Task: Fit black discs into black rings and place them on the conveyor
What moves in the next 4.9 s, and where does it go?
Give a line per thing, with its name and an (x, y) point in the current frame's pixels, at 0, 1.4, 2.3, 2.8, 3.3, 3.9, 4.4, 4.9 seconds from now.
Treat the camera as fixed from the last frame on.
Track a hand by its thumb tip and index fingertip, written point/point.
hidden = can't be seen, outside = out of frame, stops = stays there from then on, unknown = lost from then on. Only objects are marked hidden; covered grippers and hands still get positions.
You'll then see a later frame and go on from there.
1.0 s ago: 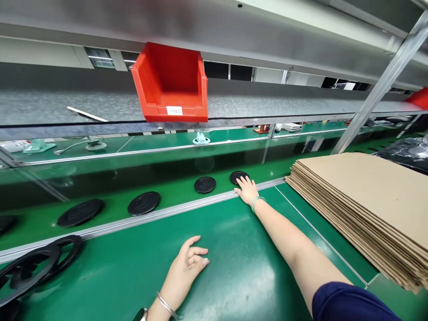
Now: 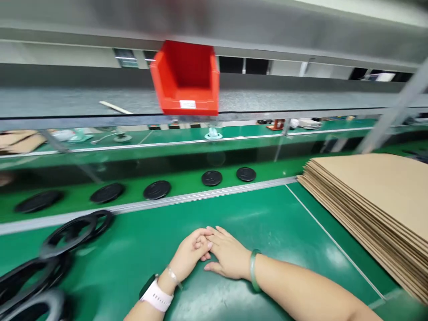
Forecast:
black plastic ring: hidden outside (103, 317) outside outside (178, 317) (194, 273) (243, 241)
black plastic ring: hidden (193, 250) (200, 256) (199, 256) (197, 257) (197, 253) (207, 247) (205, 253)
black plastic ring: hidden (195, 255) (202, 260) (201, 260) (199, 261) (202, 251) (209, 249) (209, 241)
black plastic ring: hidden outside (108, 260) (161, 241) stops
black plastic ring: hidden outside (112, 316) (144, 295) stops
black plastic ring: hidden outside outside outside outside (100, 297) stops
black plastic ring: hidden hidden hidden hidden outside (57, 290) stops
black plastic ring: hidden outside outside outside (35, 281) (129, 240) stops
black plastic ring: hidden outside outside outside outside (107, 230) stops
left hand: (213, 241)/(213, 235) (207, 283)/(205, 255) (133, 269)/(128, 252) outside (21, 299)/(12, 285) outside/(190, 307) (192, 280)/(194, 258) (227, 238)/(230, 225)
right hand: (203, 274)/(198, 240) (217, 237)/(213, 220) (209, 263)/(202, 247) (214, 250)/(208, 238) (212, 265)/(202, 250) (212, 250)/(206, 238) (215, 235)/(210, 228) (229, 210)/(221, 209)

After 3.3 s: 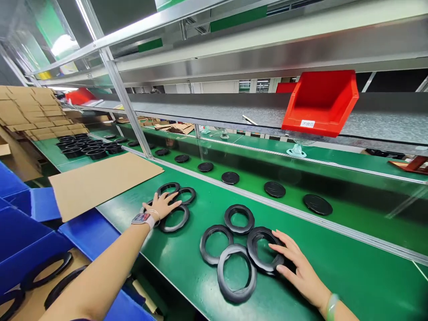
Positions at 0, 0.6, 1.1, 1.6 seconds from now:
black plastic ring: (237, 273) (244, 278) (274, 256) (318, 272)
black plastic ring: (265, 248) (268, 245) (277, 247) (276, 250)
black plastic ring: (265, 253) (271, 247) (278, 250) (282, 243)
black plastic ring: (174, 218) (206, 225) stops
black plastic ring: (151, 214) (192, 206) stops
black plastic ring: (184, 196) (223, 203) stops
black plastic ring: (169, 190) (215, 189) stops
left hand: (180, 201)/(177, 193) (250, 303)/(256, 279) (277, 258)/(277, 245) (299, 254)/(307, 245)
right hand: (276, 266)/(269, 246) (281, 254)/(276, 239) (288, 243)/(282, 234) (309, 230)/(297, 224)

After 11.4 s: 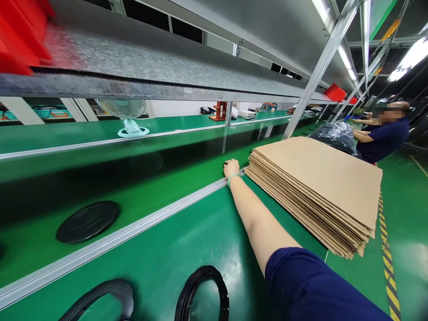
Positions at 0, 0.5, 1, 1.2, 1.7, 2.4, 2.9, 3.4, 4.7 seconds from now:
small black disc: (227, 167) (215, 176) (197, 238) (201, 236) (196, 244) (170, 298) stops
right hand: (223, 165)/(225, 163) (214, 173)/(212, 172) (192, 240)/(190, 234) (195, 240)/(195, 230) (192, 245)/(192, 242) (162, 317)/(163, 303) (162, 316)/(164, 304) (164, 311)/(168, 301) (175, 276)/(175, 248)

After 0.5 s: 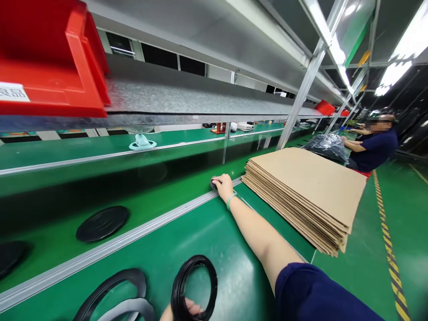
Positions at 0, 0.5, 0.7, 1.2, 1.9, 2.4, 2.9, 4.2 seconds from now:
small black disc: (215, 184) (199, 238) (202, 236) (199, 237) (177, 280) stops
right hand: (214, 180)/(212, 180) (194, 239)/(193, 234) (197, 239)/(198, 230) (195, 237)/(196, 236) (172, 293)/(171, 285) (172, 292)/(173, 286) (172, 291)/(175, 285) (181, 264)/(182, 241)

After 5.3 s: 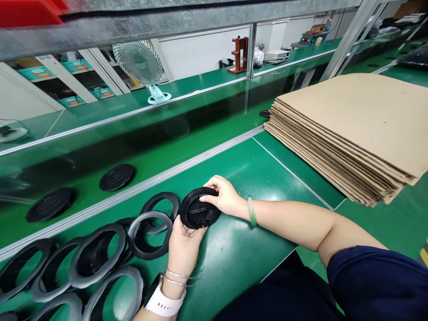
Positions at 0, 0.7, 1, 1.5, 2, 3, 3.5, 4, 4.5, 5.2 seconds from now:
black plastic ring: (200, 208) (200, 208) (201, 208) (211, 164) (202, 168) (158, 156) stops
black plastic ring: (150, 235) (150, 235) (150, 235) (145, 240) (218, 242) hidden hidden hidden (200, 210) (200, 211)
small black disc: (200, 208) (200, 208) (201, 208) (211, 164) (202, 168) (158, 156) stops
small black disc: (265, 114) (265, 114) (265, 114) (265, 114) (265, 114) (265, 114) (254, 121) (226, 132) (217, 181) (196, 209)
left hand: (208, 222)/(195, 209) (208, 222)/(195, 207) (209, 221)/(197, 208) (185, 228)/(180, 228) (225, 257)/(219, 247) unknown
right hand: (200, 200)/(205, 192) (201, 217)/(201, 197) (199, 216)/(202, 198) (221, 158)/(217, 155) (215, 163)/(212, 158) (233, 123)/(237, 115) (247, 119)/(253, 117) (233, 124)/(233, 125) (221, 179)/(219, 179) (202, 205)/(202, 204)

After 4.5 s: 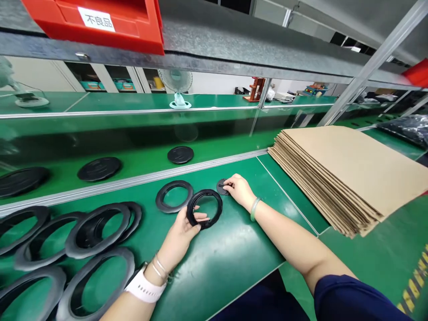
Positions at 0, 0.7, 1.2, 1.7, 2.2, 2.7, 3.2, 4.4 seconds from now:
black plastic ring: (205, 209) (204, 210) (203, 208) (204, 210) (203, 210) (203, 210) (201, 209) (226, 174)
small black disc: (223, 186) (207, 204) (204, 207) (204, 208) (204, 209) (204, 209) (202, 209) (226, 174)
left hand: (203, 223)/(197, 208) (209, 225)/(198, 210) (209, 225)/(198, 208) (208, 226)/(198, 210) (208, 226)/(198, 210) (208, 226)/(197, 210) (206, 224)/(194, 206) (195, 219)/(188, 202)
right hand: (225, 187)/(223, 186) (209, 204)/(208, 203) (207, 211)/(203, 212) (205, 212)/(206, 212) (205, 213)/(206, 212) (206, 212)/(199, 204) (209, 197)/(208, 194) (230, 173)/(227, 170)

